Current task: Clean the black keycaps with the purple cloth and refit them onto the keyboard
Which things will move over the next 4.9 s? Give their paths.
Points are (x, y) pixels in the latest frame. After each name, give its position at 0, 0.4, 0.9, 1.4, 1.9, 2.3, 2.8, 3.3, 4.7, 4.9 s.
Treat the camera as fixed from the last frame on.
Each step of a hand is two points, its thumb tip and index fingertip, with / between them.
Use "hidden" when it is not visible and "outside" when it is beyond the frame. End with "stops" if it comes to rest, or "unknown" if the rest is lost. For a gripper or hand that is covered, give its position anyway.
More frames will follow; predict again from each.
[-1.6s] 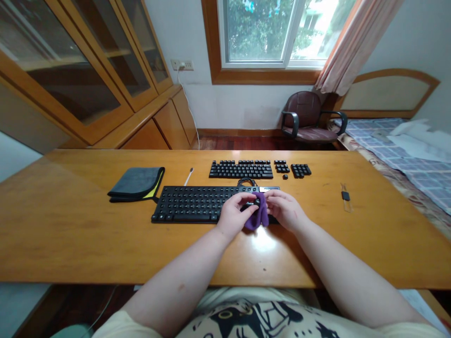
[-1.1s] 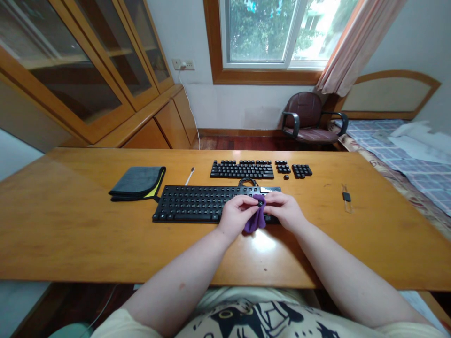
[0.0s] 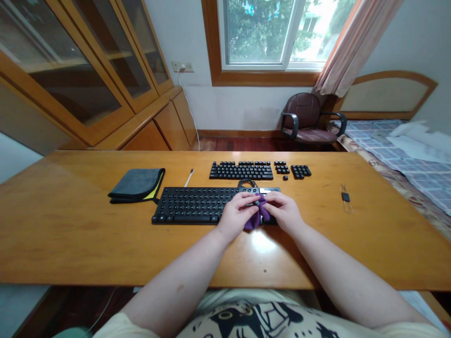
purple cloth: (258, 214) (257, 215) (255, 216) (258, 213) (257, 211) (256, 215) (256, 218) (272, 209) hidden (302, 214)
black keycap: (258, 202) (257, 202) (258, 205) (257, 204) (255, 201) (255, 201) (255, 200) (254, 200) hidden (279, 205)
left hand: (257, 207)/(260, 198) (257, 206)/(254, 196) (256, 208)/(260, 205) (258, 210)/(257, 201) (256, 206)/(252, 197) (255, 210)/(257, 205) (254, 210)/(257, 205) (255, 205)/(256, 195) (259, 214)/(264, 208) (257, 213)/(260, 206)
right hand: (263, 205)/(261, 203) (261, 208)/(260, 201) (259, 213)/(266, 209) (263, 204)/(263, 203) (267, 200)/(266, 199) (255, 213)/(262, 204) (258, 204)/(265, 207) (279, 199)/(286, 198) unknown

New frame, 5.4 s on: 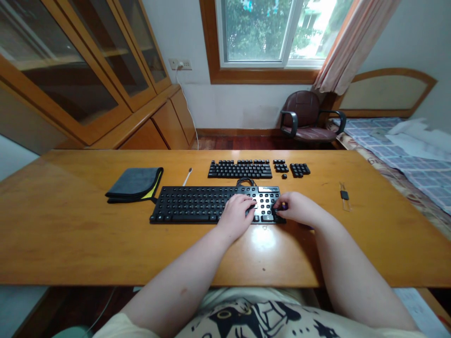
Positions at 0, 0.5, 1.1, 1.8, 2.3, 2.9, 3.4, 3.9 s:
purple cloth: hidden hidden (307, 225) (309, 211) (307, 212) (272, 204) (272, 199) (267, 204)
black keycap: (300, 175) (300, 175) (300, 175) (300, 176) (300, 183) (260, 205) stops
left hand: (254, 209)/(258, 204) (262, 227)/(262, 205) (262, 230)/(261, 204) (260, 229)/(262, 204) (260, 229)/(261, 203) (259, 213)/(263, 202) (255, 209)/(260, 203) (259, 212)/(261, 204)
right hand: (280, 213)/(275, 211) (276, 214)/(277, 213) (276, 213)/(280, 209) (298, 179)/(302, 173) (301, 182)/(302, 180) (258, 208)/(260, 203) (274, 199)/(268, 187) (264, 200)/(267, 196)

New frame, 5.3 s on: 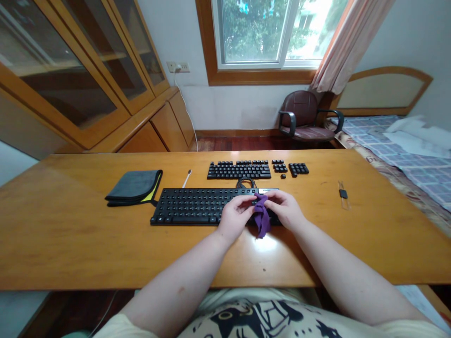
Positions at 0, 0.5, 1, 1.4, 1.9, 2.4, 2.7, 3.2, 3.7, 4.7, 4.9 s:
purple cloth: (262, 216) (260, 218) (260, 219) (261, 222) (261, 220) (260, 224) (261, 231) (258, 225) (276, 212) (286, 214) (299, 220)
black keycap: (254, 203) (254, 203) (255, 203) (255, 206) (252, 206) (250, 207) (250, 205) (250, 202) (249, 200) (271, 200) (277, 199)
left hand: (258, 208)/(255, 199) (256, 208)/(256, 200) (254, 207)/(254, 197) (256, 209)/(256, 202) (257, 209)/(253, 204) (253, 210)/(247, 209) (250, 215)/(252, 217) (253, 212)/(248, 213) (252, 204)/(243, 201) (256, 210)/(258, 196) (255, 210)/(259, 205)
right hand: (263, 203)/(263, 200) (261, 205)/(260, 203) (261, 207)/(257, 199) (262, 207)/(260, 206) (262, 204)/(259, 203) (259, 211)/(261, 205) (255, 214)/(260, 209) (259, 205)/(265, 206) (278, 196)/(285, 196) (272, 205)/(271, 200) (277, 202)/(277, 199)

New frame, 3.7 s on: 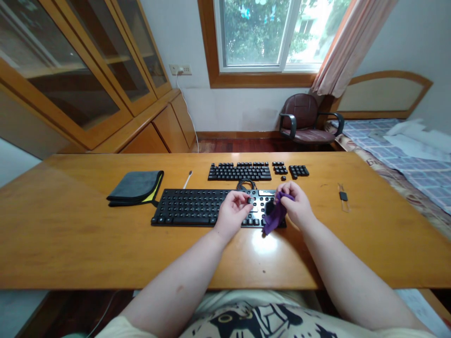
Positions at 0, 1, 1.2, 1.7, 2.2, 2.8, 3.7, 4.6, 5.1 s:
purple cloth: (276, 213) (286, 216) (299, 222) (301, 234) (301, 236) (297, 224) (292, 198) (275, 203) (269, 206)
black keycap: (249, 201) (271, 202) (277, 200) (270, 212) (269, 214) (271, 215) (271, 215) hidden hidden
black keycap: (295, 177) (295, 177) (295, 177) (295, 177) (295, 177) (295, 177) (294, 178) (257, 204) (260, 212)
left hand: (252, 205)/(243, 202) (256, 212)/(258, 198) (255, 211)/(259, 206) (255, 211)/(260, 209) (260, 218)/(264, 213) (258, 216)/(263, 212) (257, 213)/(261, 208) (258, 209)/(260, 202) (262, 217)/(265, 209)
right hand: (278, 198)/(285, 197) (272, 206)/(271, 201) (277, 203)/(277, 200) (273, 215)/(271, 213) (271, 216)/(272, 216) (277, 193)/(283, 197) (292, 180)/(295, 176) (271, 197)/(267, 191) (271, 196)/(263, 189)

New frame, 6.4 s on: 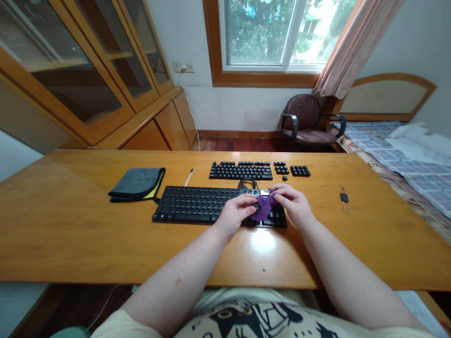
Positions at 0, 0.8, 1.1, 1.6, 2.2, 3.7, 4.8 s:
purple cloth: (263, 207) (277, 207) (274, 205) (267, 205) (262, 203) (257, 212) (259, 211)
black keycap: (256, 205) (268, 230) (266, 220) (260, 213) (253, 202) stops
left hand: (256, 208)/(258, 202) (271, 233)/(275, 226) (270, 224)/(272, 217) (261, 217)/(263, 209) (253, 205)/(253, 199) (258, 208)/(257, 201) (257, 208)/(254, 202)
right hand: (275, 195)/(273, 198) (279, 187)/(271, 194) (277, 189)/(266, 192) (277, 188)/(275, 179) (274, 194)/(271, 188) (261, 207)/(259, 206) (259, 210)/(258, 203)

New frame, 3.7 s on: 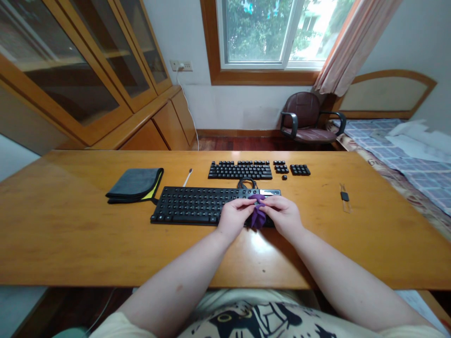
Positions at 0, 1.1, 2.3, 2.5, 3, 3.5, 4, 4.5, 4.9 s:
purple cloth: (257, 212) (259, 211) (263, 206) (258, 209) (259, 215) (274, 203) (272, 207) (278, 207) (295, 227)
black keycap: (256, 204) (255, 204) (255, 204) (255, 203) (253, 201) (252, 199) (255, 201) (262, 203) (266, 210)
left hand: (257, 208)/(257, 202) (257, 209)/(254, 202) (254, 209)/(253, 201) (254, 211)/(257, 207) (256, 212)/(258, 207) (253, 205)/(251, 196) (256, 208)/(250, 201) (259, 213)/(257, 206) (262, 221)/(263, 211)
right hand: (261, 207)/(259, 206) (259, 211)/(257, 204) (266, 208)/(268, 205) (258, 214)/(265, 211) (260, 206)/(273, 208) (279, 193)/(283, 192) (260, 210)/(258, 200) (263, 206)/(263, 201) (268, 212)/(265, 207)

